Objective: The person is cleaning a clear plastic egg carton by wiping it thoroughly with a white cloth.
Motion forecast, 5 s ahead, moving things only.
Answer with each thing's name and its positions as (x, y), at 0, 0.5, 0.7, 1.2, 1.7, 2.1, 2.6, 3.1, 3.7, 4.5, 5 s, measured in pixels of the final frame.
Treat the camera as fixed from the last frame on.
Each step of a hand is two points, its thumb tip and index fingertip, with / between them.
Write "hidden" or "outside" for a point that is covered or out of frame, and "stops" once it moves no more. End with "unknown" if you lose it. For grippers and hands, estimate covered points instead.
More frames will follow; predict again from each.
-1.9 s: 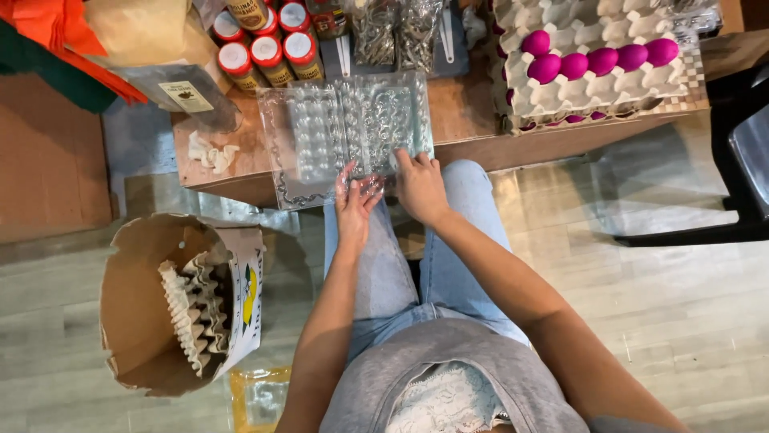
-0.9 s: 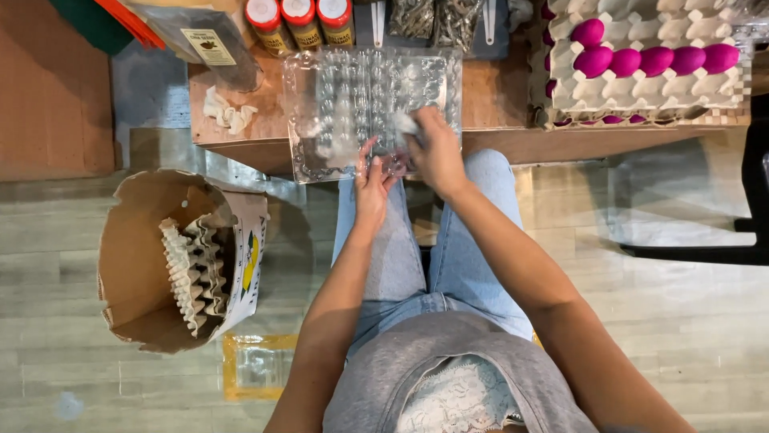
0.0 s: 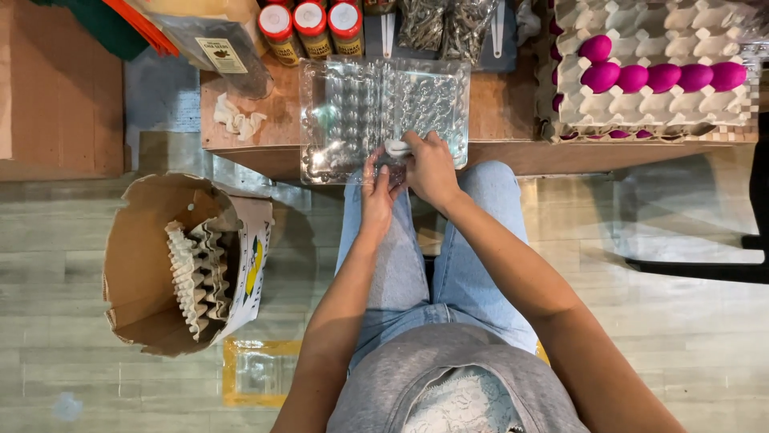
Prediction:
white wiping cloth: (398, 147) (373, 163) (375, 160) (386, 145) (384, 144) (391, 125) (400, 142) (423, 115) (425, 132) (432, 133) (469, 85)
left hand: (383, 164)/(375, 147) (383, 174)/(381, 158) (386, 175)/(382, 160) (393, 170)/(389, 158) (394, 176)/(389, 161) (394, 170)/(379, 152) (397, 172)/(387, 155) (398, 172)/(392, 154) (396, 169)/(389, 151) (393, 166)/(384, 146) (389, 165)/(383, 143)
right hand: (415, 159)/(405, 147) (382, 179)/(380, 167) (386, 170)/(382, 163) (397, 159)/(390, 143) (396, 169)/(389, 152) (399, 142)/(395, 124) (413, 153)/(401, 141) (434, 127)/(431, 103) (432, 150)/(419, 137) (444, 139)/(432, 133) (466, 92)/(470, 87)

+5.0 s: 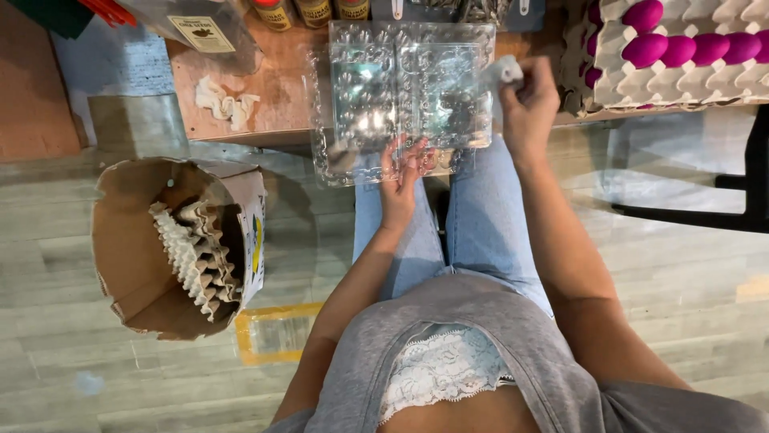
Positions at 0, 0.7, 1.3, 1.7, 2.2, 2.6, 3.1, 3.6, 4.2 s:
white wiping cloth: (506, 71) (451, 94) (454, 83) (426, 108) (404, 124) (453, 53) (401, 90) (426, 99) (452, 95)
left hand: (413, 162)/(404, 136) (415, 164)/(383, 138) (419, 164)/(404, 140) (422, 167)/(412, 147) (417, 165)/(398, 145) (423, 165)/(413, 144) stops
right hand: (501, 78)/(508, 74) (471, 107)/(458, 101) (469, 99)/(465, 79) (452, 123)/(433, 111) (416, 131)/(411, 126) (453, 72)/(452, 57) (433, 109)/(404, 83) (452, 112)/(434, 101) (474, 99)/(464, 89)

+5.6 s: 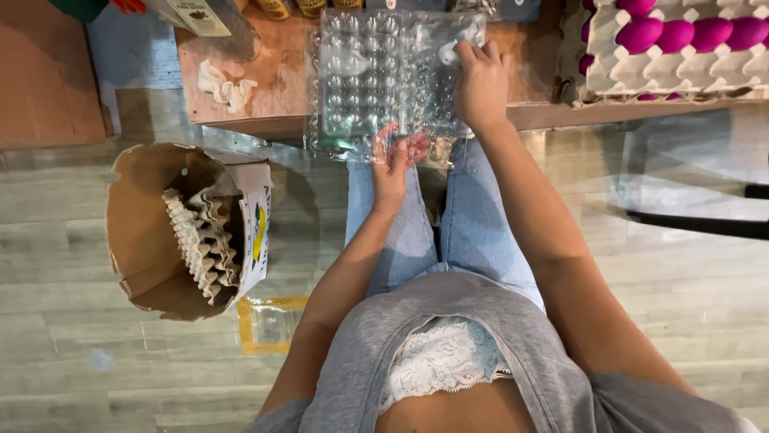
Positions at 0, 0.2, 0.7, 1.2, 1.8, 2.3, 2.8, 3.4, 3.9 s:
clear plastic egg carton: (394, 94) (394, 93) (395, 91) (392, 91) (390, 92) (395, 93) (396, 101) (389, 100) (382, 119)
white wiping cloth: (449, 53) (462, 43) (433, 55) (410, 60) (387, 66) (386, 140) (507, 115) (476, 172) (469, 124)
left hand: (402, 143)/(397, 124) (402, 142)/(396, 122) (404, 143)/(399, 126) (404, 144)/(397, 128) (401, 144)/(395, 128) (395, 146)/(395, 130) (387, 154)/(387, 131) (335, 141)/(388, 103) (372, 144)/(372, 116)
right hand: (473, 65)/(457, 57) (467, 59)/(469, 34) (460, 77)/(436, 54) (436, 73)/(413, 57) (411, 70)/(390, 59) (396, 144)/(381, 135) (513, 128)/(517, 104) (449, 172)/(443, 155) (459, 144)/(454, 117)

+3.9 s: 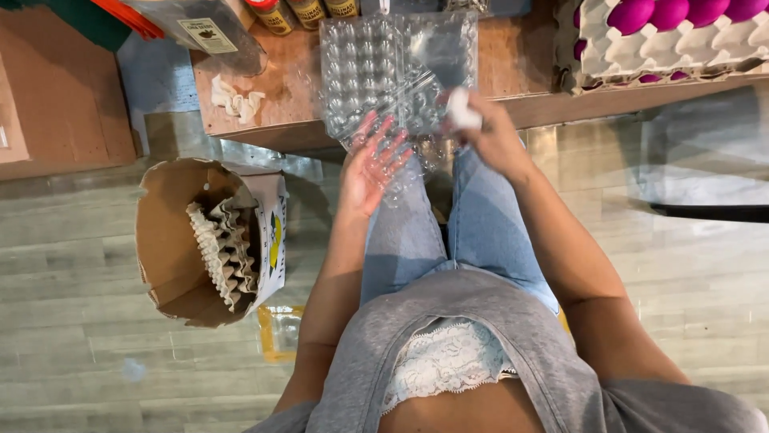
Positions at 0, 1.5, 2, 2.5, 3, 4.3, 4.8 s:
clear plastic egg carton: (379, 114) (371, 113) (367, 111) (375, 123) (419, 133) (330, 160) (361, 140)
white wiping cloth: (461, 112) (418, 100) (434, 132) (457, 123) (458, 229) (401, 82) (414, 202)
left hand: (370, 138)/(370, 113) (351, 136)/(364, 111) (339, 145)/(355, 120) (376, 170)/(391, 139) (396, 191)/(414, 152) (348, 222)/(341, 180) (349, 205)/(342, 170)
right hand: (454, 132)/(446, 106) (436, 108)/(420, 98) (453, 145)/(436, 131) (470, 112)/(448, 100) (472, 233)/(453, 214) (404, 108)/(405, 101) (415, 215)/(400, 174)

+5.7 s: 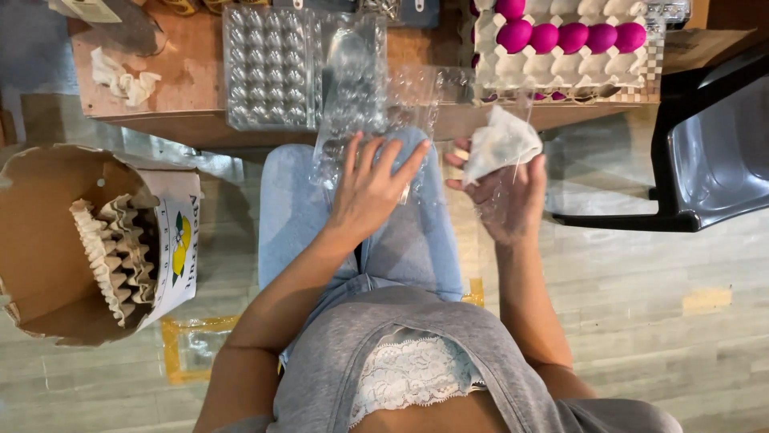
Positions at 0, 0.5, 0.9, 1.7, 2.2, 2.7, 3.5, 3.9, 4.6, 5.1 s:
clear plastic egg carton: (427, 138) (521, 78) (563, 53) (532, 1) stops
white wiping cloth: (501, 144) (589, 108) (681, 90) (376, 79) (308, 85) (307, 43) (320, 31) (352, 92) (317, 90) (291, 3)
left hand: (411, 166)/(424, 143) (469, 101)/(521, 81) (529, 64)/(577, 30) (243, 116)/(205, 106) (257, 103)/(214, 96) (257, 104)/(216, 98) (258, 106)/(215, 93) (259, 102)/(217, 92) (255, 109)/(208, 103) (250, 110)/(215, 105)
right hand: (545, 156)/(483, 130) (562, 121)/(571, 106) (681, 92)/(670, 89) (388, 95)/(390, 90) (331, 113)/(307, 94) (344, 81)/(300, 56) (306, 62)/(301, 32) (354, 124)/(341, 97) (315, 114)/(297, 98) (298, 6)/outside

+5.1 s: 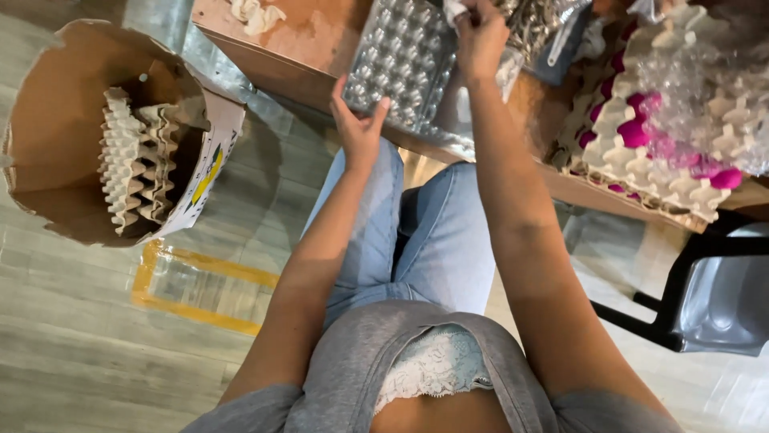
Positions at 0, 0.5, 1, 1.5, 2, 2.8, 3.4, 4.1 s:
white wiping cloth: (457, 10) (408, 39) (351, 74) (405, 126) (370, 96) hidden hidden (444, 73)
left hand: (383, 99)/(346, 77) (381, 101)/(345, 77) (340, 105)/(349, 91) (340, 102)/(344, 76) (346, 102)/(344, 76) (346, 97)/(345, 83) (351, 94)/(353, 76) (353, 98)/(357, 77)
right hand: (461, 15)/(457, 5) (389, 12)/(388, 13) (336, 99)/(336, 95) (403, 144)/(401, 142) (372, 92)/(373, 94) (360, 89)/(361, 91) (395, 82)/(388, 69) (461, 84)/(444, 77)

